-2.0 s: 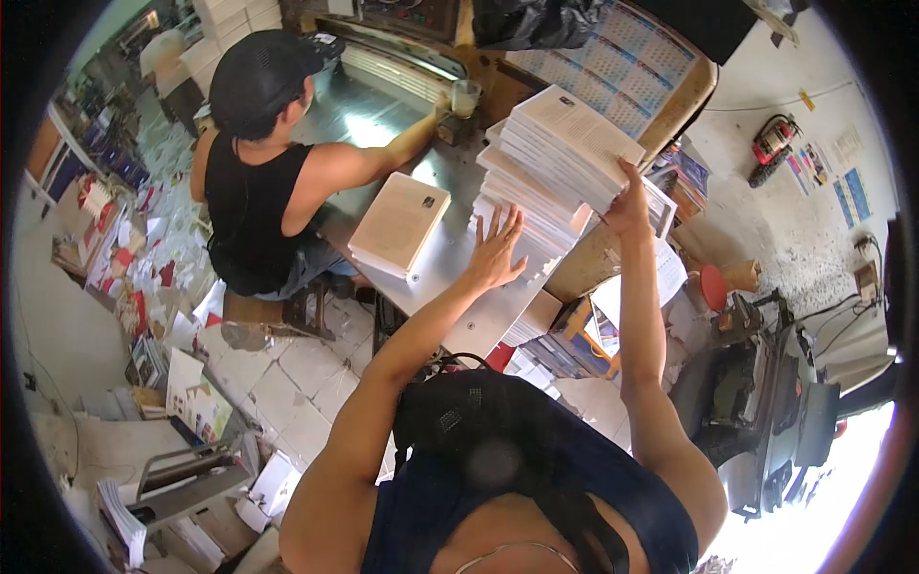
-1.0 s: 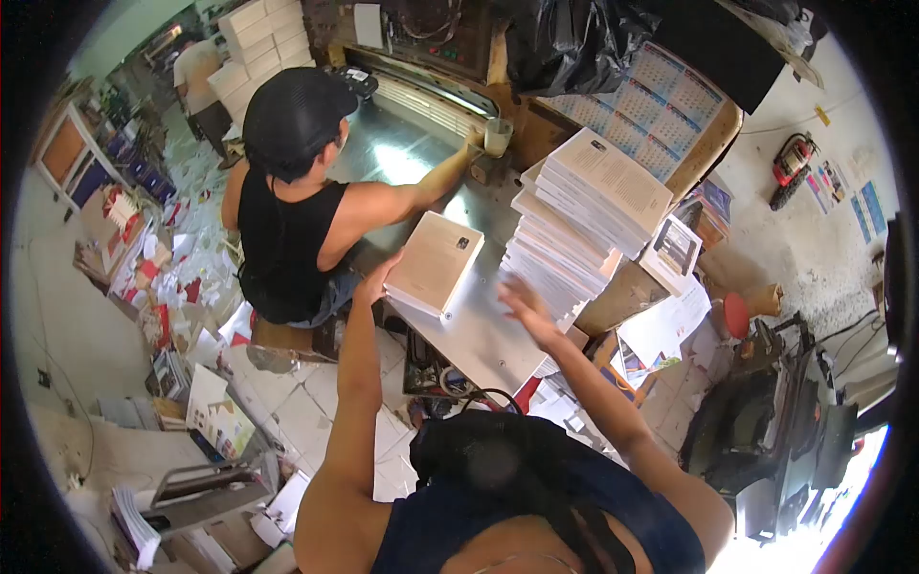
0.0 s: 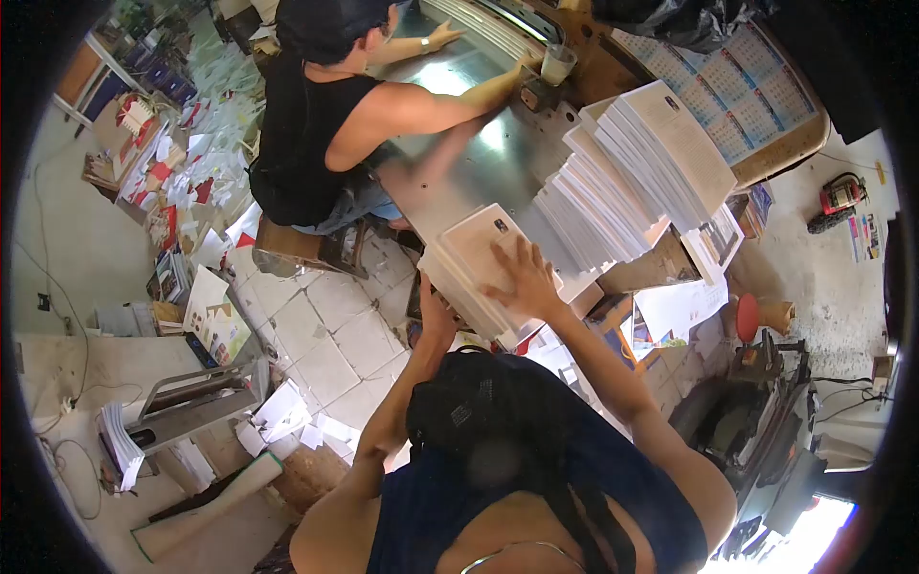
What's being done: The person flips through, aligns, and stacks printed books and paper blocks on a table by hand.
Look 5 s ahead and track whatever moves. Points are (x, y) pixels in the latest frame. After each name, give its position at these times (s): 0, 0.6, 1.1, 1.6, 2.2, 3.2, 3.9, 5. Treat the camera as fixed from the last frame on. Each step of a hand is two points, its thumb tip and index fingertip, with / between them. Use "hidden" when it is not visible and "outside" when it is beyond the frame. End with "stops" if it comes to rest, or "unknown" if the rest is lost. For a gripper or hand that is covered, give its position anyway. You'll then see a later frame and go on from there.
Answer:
short stack of beige paperback books: (484, 273) (510, 280) (509, 281) (503, 277) (485, 276) (459, 244) stops
beige paperback with photo cover: hidden hidden hidden hidden hidden (497, 224) (531, 248) (561, 341)
left hand: (421, 274)/(451, 276) (475, 289)/(494, 236) (474, 291)/(518, 249) (476, 297)/(515, 247) (451, 273)/(501, 248) (438, 266)/(475, 232) stops
right hand: (488, 289)/(503, 245) (533, 262)/(525, 251) (537, 250)/(540, 252) (539, 255)/(533, 268) (552, 270)/(560, 247) (506, 243)/(525, 233) (546, 236)/(560, 237) (591, 324)/(556, 304)

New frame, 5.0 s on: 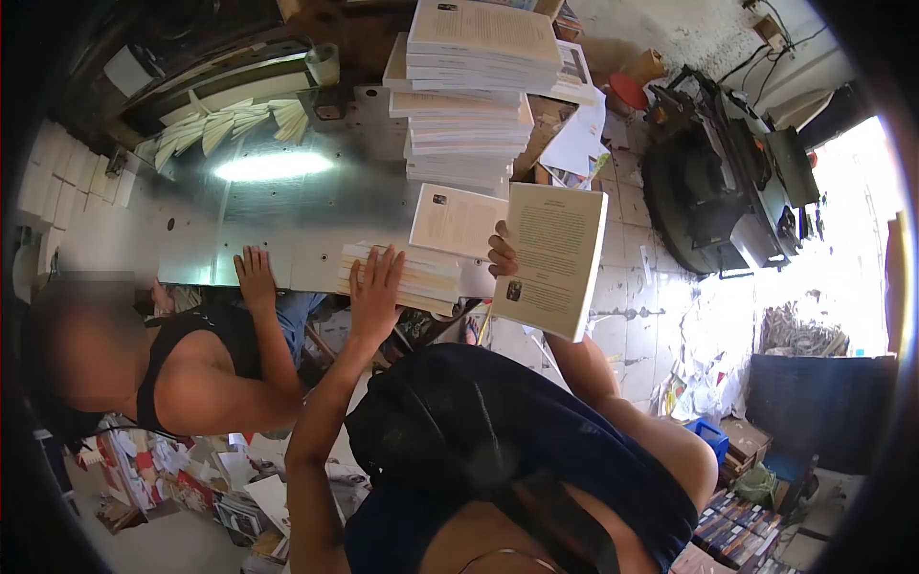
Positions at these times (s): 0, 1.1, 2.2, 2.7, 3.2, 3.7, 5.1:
beige paperback with photo cover: (550, 260) (439, 268) (400, 247) (397, 225) (482, 185) (462, 216) hidden
left hand: (403, 306)/(401, 255) (387, 296)/(398, 264) (391, 291)/(396, 250) (393, 298)/(397, 254) (396, 298)/(397, 254) (395, 299)/(390, 253) (399, 305)/(395, 264)
right hand: (556, 227)/(519, 240) (424, 278)/(431, 263) (445, 244)/(450, 231) (400, 230)/(418, 218) (491, 218)/(479, 195) (448, 251)/(450, 225) (448, 232)/(456, 215)

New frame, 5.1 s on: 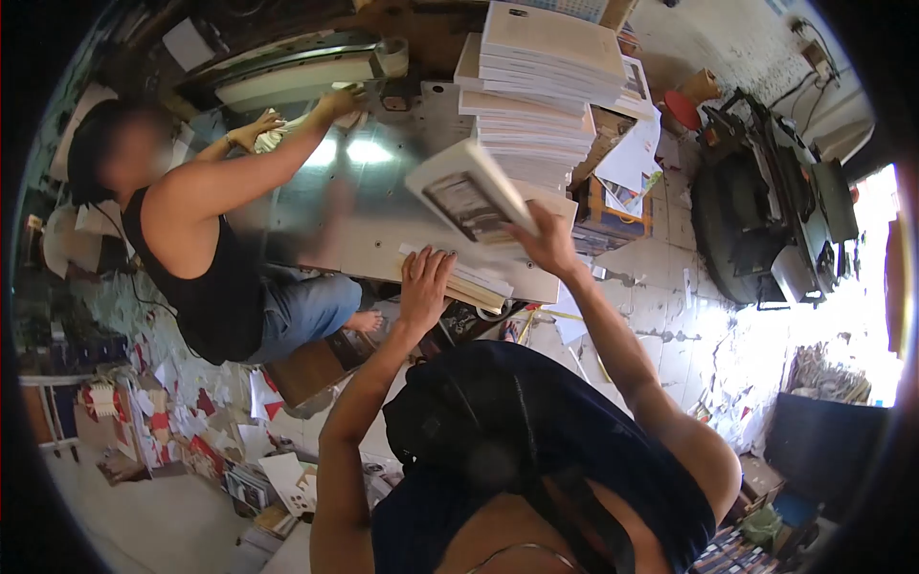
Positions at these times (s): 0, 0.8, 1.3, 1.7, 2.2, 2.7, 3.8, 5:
short stack of beige paperback books: (457, 280) (451, 291) (452, 284) (457, 265) (454, 278) (437, 294) (407, 280) (544, 210)
left hand: (450, 297)/(452, 257) (441, 311)/(442, 278) (447, 297)/(447, 259) (453, 285)/(450, 249) (451, 290)/(448, 264) (435, 305)/(432, 291) (380, 286)/(387, 279) (508, 196)/(493, 195)
right hand: (509, 230)/(518, 215) (563, 193)/(535, 200) (485, 272)/(477, 257) (482, 249)/(479, 241) (456, 238)/(468, 226) (511, 199)/(517, 210) (505, 265)/(521, 211) (600, 221)/(599, 202)

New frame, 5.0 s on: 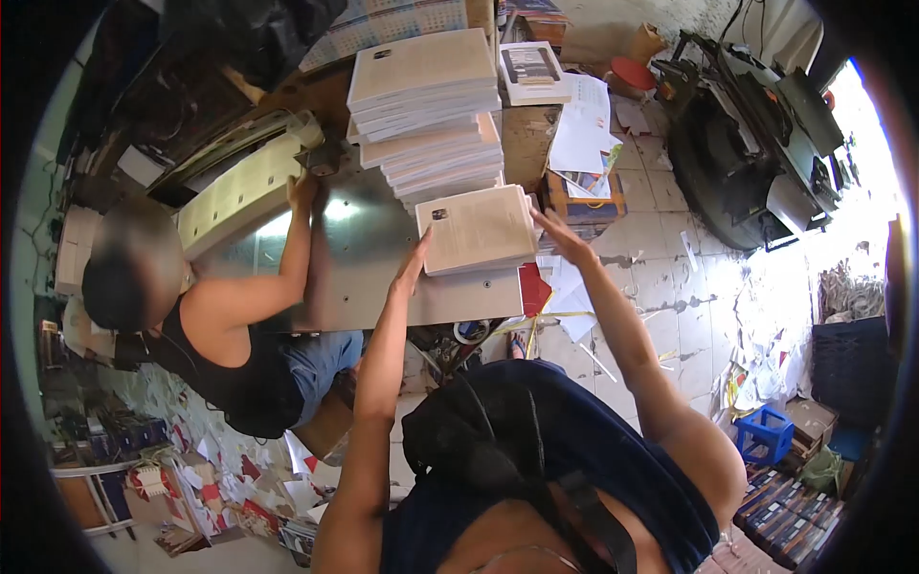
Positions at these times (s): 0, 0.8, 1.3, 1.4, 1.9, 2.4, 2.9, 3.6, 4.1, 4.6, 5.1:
short stack of beige paperback books: (477, 230) (494, 251) (517, 269) (511, 270) (459, 247) (449, 253) (449, 251) (449, 240) (462, 261) (460, 245) (454, 237)
left hand: (433, 229)/(430, 228) (466, 234)/(454, 233) (501, 284)/(497, 284) (499, 286)/(493, 285) (466, 294)/(455, 276) (445, 290)/(425, 243) (446, 301)/(434, 257) (458, 312)/(399, 303) (473, 296)/(452, 255) (473, 279)/(446, 239) (474, 280)/(447, 242)
right hand: (533, 225)/(535, 203) (546, 252)/(521, 249) (543, 260)/(532, 252) (534, 255)/(524, 236) (505, 274)/(493, 195) (495, 295)/(484, 217) (494, 298)/(484, 215) (475, 267)/(439, 209) (478, 253)/(459, 227) (467, 223)/(446, 203) (462, 227)/(444, 219)

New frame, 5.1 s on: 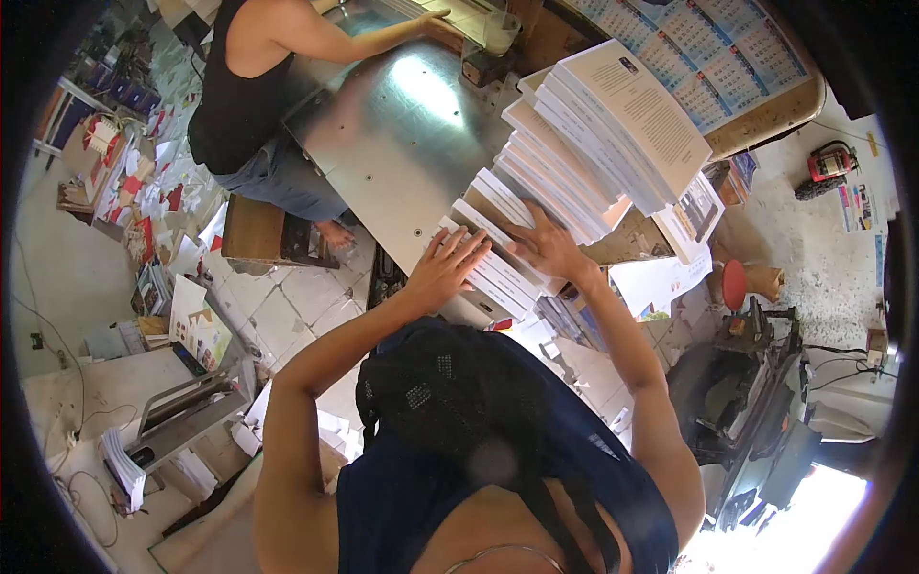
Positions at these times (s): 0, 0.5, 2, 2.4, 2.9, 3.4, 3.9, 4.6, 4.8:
short stack of beige paperback books: (497, 247) (496, 248) (505, 247) (477, 243) (404, 172) (381, 156) (384, 155) stops
bundle of beige paperback books: hidden hidden (325, 282) (295, 331) (289, 347) (263, 282) (390, 83) (705, 113) (676, 99)
left hand: (470, 289)/(487, 245) (471, 291)/(486, 245) (317, 317)/(290, 308) (298, 354)/(271, 358) (292, 368)/(267, 377) (260, 319)/(245, 309) (371, 168)/(362, 145) (506, 82)/(527, 103) (533, 32)/(536, 56)
right hand: (511, 249)/(507, 226) (509, 255)/(507, 234) (498, 271)/(522, 223) (484, 248)/(514, 209) (398, 149)/(402, 153) (357, 177)/(371, 134) (493, 269)/(490, 170) (762, 180)/(743, 162) (733, 146)/(714, 134)

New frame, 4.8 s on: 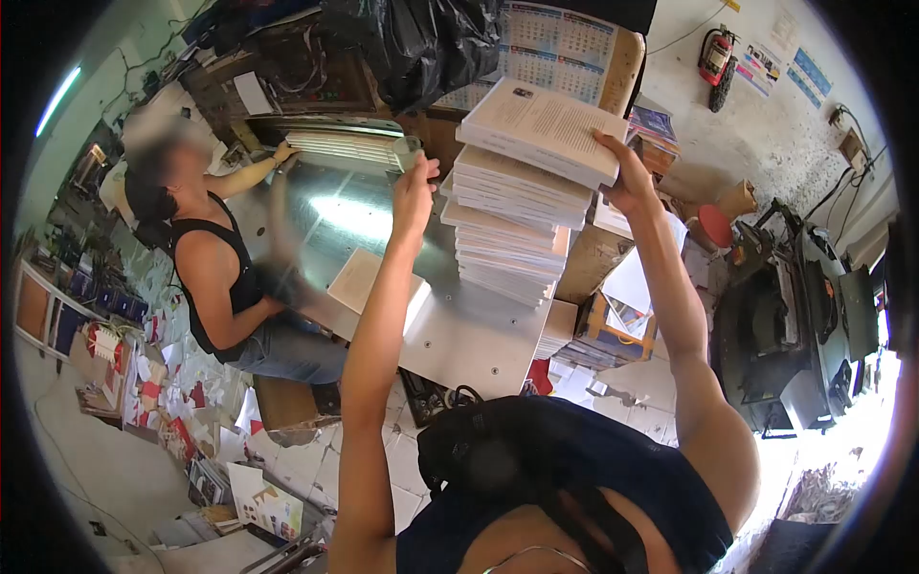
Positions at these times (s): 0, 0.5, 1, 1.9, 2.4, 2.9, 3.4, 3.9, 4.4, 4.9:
short stack of beige paperback books: (373, 291) (373, 291) (373, 291) (373, 291) (373, 291) (373, 291) (373, 291) (368, 308) (362, 327) (391, 325)
bundle of beige paperback books: (543, 132) (540, 147) (563, 165) (472, 332) (475, 327) (471, 330) (472, 314) (418, 285) (396, 295) (396, 301)
left hand: (423, 154)/(436, 167) (453, 127)/(470, 165) (453, 164)/(480, 188) (444, 373)/(409, 318) (457, 367)/(415, 317) (443, 362)/(423, 324) (310, 291)/(326, 285) (325, 318)/(349, 321) (323, 324)/(354, 320) (323, 316)/(344, 306)
right hand: (598, 133)/(585, 134) (601, 158)/(592, 169) (617, 192)/(611, 176) (513, 351)/(508, 308) (514, 358)/(512, 309) (510, 351)/(506, 309) (514, 319)/(507, 311) (450, 285)/(451, 280) (422, 274)/(422, 276) (442, 257)/(446, 263)

